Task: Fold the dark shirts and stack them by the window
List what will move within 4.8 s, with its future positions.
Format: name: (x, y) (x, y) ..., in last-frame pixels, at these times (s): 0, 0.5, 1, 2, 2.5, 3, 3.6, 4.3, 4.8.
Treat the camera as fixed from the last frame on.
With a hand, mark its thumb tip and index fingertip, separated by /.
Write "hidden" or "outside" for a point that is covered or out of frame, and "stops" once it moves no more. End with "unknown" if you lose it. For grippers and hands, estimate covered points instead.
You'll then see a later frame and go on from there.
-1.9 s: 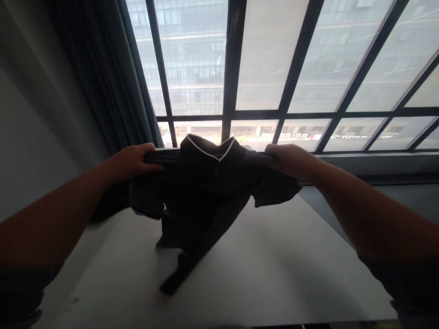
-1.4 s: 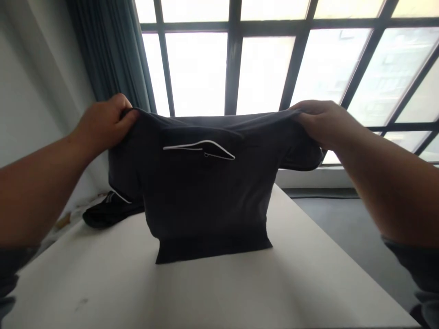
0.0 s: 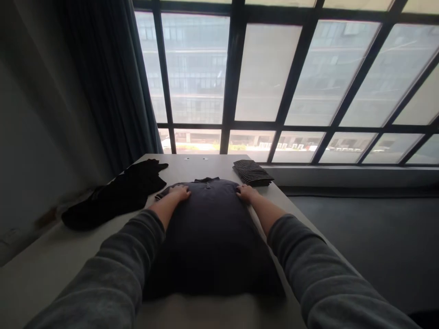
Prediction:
dark polo shirt with white trim: (213, 228) (212, 225) (209, 232) (213, 250) (212, 254) (204, 256) (200, 264) stops
left hand: (191, 190)/(187, 187) (186, 200)/(182, 195) (182, 242)/(187, 229) (175, 245)/(177, 232) (165, 202)/(153, 196) (163, 193)/(161, 191) (177, 190)/(177, 187) (176, 186)/(175, 186) (182, 189)/(182, 190)
right hand: (237, 191)/(238, 187) (242, 195)/(242, 194) (238, 231)/(232, 218) (257, 261)/(248, 245) (260, 238)/(255, 231) (173, 216)/(174, 207) (159, 223)/(162, 214) (164, 220)/(167, 209) (157, 233)/(156, 223)

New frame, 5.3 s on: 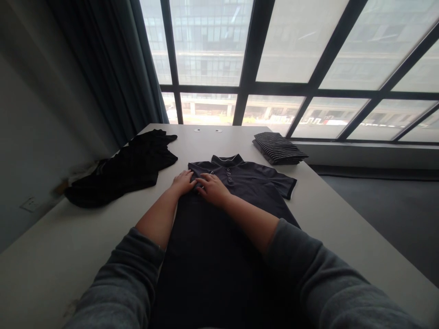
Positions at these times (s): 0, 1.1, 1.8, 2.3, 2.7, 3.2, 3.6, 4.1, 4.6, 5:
dark polo shirt with white trim: (221, 236) (224, 236) (234, 236) (234, 238) (233, 233) (231, 232) (230, 233) (228, 232) (243, 246) (247, 270)
left hand: (195, 181)/(195, 173) (200, 170)/(192, 164) (200, 169)/(192, 164) (200, 169)/(192, 163) (204, 166)/(195, 161) (200, 164)/(195, 161) (194, 169)/(192, 165) (194, 167)/(194, 164) (181, 198)/(183, 201) (197, 236)/(201, 233)
right hand: (197, 190)/(195, 182) (205, 184)/(206, 175) (281, 186)/(285, 179) (282, 183)/(289, 178) (285, 186)/(288, 179) (281, 179)/(278, 174) (261, 170)/(261, 163) (261, 168)/(259, 165) (293, 212)/(288, 211) (291, 245)/(282, 229)

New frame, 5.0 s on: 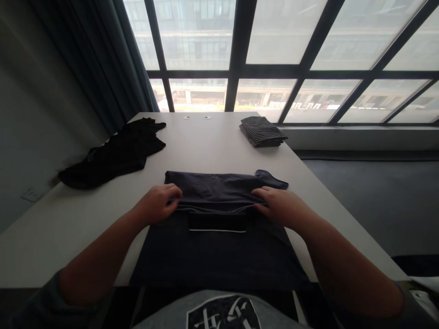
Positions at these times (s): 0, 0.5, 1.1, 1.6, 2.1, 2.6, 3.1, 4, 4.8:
left hand: (177, 205)/(181, 203) (200, 227)/(205, 219) (196, 212)/(194, 214) (200, 191)/(200, 195) (205, 198)/(204, 201) (198, 189)/(197, 188) (199, 194)/(201, 193) (202, 197)/(206, 197) (196, 184)/(194, 186)
right hand: (256, 209)/(252, 198) (234, 220)/(231, 221) (240, 212)/(242, 216) (241, 188)/(242, 191) (239, 184)/(240, 188) (241, 185)/(240, 186) (241, 189)/(233, 193) (225, 201)/(221, 200) (231, 193)/(238, 203)

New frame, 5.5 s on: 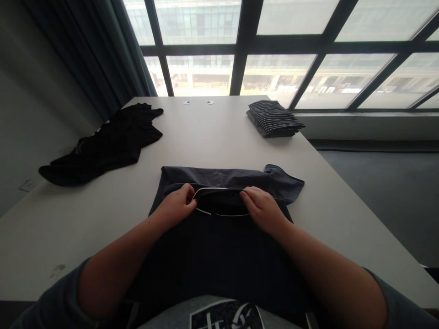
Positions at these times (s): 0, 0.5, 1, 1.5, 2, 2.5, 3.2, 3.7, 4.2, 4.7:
dark polo shirt with white trim: (222, 233) (221, 232) (221, 232) (221, 232) (221, 232) (220, 233) (220, 235) (219, 234) (223, 237) (230, 242)
left hand: (197, 201)/(195, 198) (197, 191)/(197, 188) (204, 195)/(200, 187) (203, 195)/(198, 190) (206, 200)/(201, 197) (198, 195)/(197, 185) (215, 224)/(219, 217) (205, 209)/(213, 211) (208, 210)/(210, 216) (221, 214)/(225, 205)
right hand: (240, 191)/(247, 205) (244, 186)/(250, 200) (249, 182)/(251, 195) (253, 180)/(254, 193) (253, 179)/(253, 192) (243, 189)/(240, 193) (243, 191)/(236, 191) (248, 190)/(244, 191) (250, 191)/(249, 196) (253, 187)/(251, 187)

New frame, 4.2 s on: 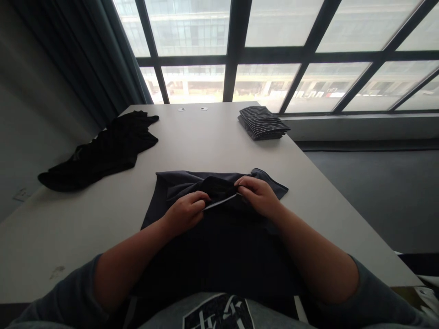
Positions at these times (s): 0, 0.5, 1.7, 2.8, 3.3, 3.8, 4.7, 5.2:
dark polo shirt with white trim: (215, 232) (221, 236) (216, 231) (214, 234) (211, 221) (209, 206) (212, 209) (213, 211)
left hand: (201, 208)/(203, 214) (213, 211)/(216, 203) (180, 184)/(187, 174) (192, 187)/(183, 188) (182, 148)/(181, 138) (190, 124)/(184, 117) (168, 147)/(164, 143) (164, 159)/(159, 158)
right hand: (238, 188)/(238, 193) (240, 184)/(239, 185) (238, 193)/(228, 188) (246, 187)/(245, 185) (235, 143)/(232, 130) (227, 123)/(227, 116) (242, 149)/(243, 145) (274, 165)/(272, 164)

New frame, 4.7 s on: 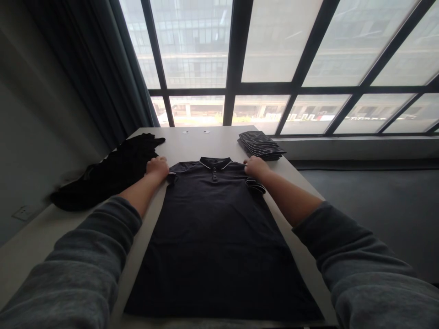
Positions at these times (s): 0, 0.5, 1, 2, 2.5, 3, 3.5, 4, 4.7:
dark polo shirt with white trim: (215, 230) (216, 233) (214, 234) (214, 224) (217, 221) (217, 225) (216, 225) (216, 231) (216, 247)
left hand: (174, 168)/(170, 163) (169, 179)/(165, 177) (172, 185)/(160, 182) (196, 165)/(192, 160) (197, 206)/(202, 196) (182, 268)/(195, 248) (173, 294)/(187, 270) (167, 297)/(168, 303) (173, 271)/(182, 250)
right hand: (243, 171)/(244, 167) (274, 186)/(273, 185) (292, 184)/(289, 187) (232, 164)/(235, 159) (262, 174)/(263, 171) (264, 172)/(264, 170) (263, 186)/(263, 187) (269, 236)/(273, 238) (281, 271)/(287, 275)

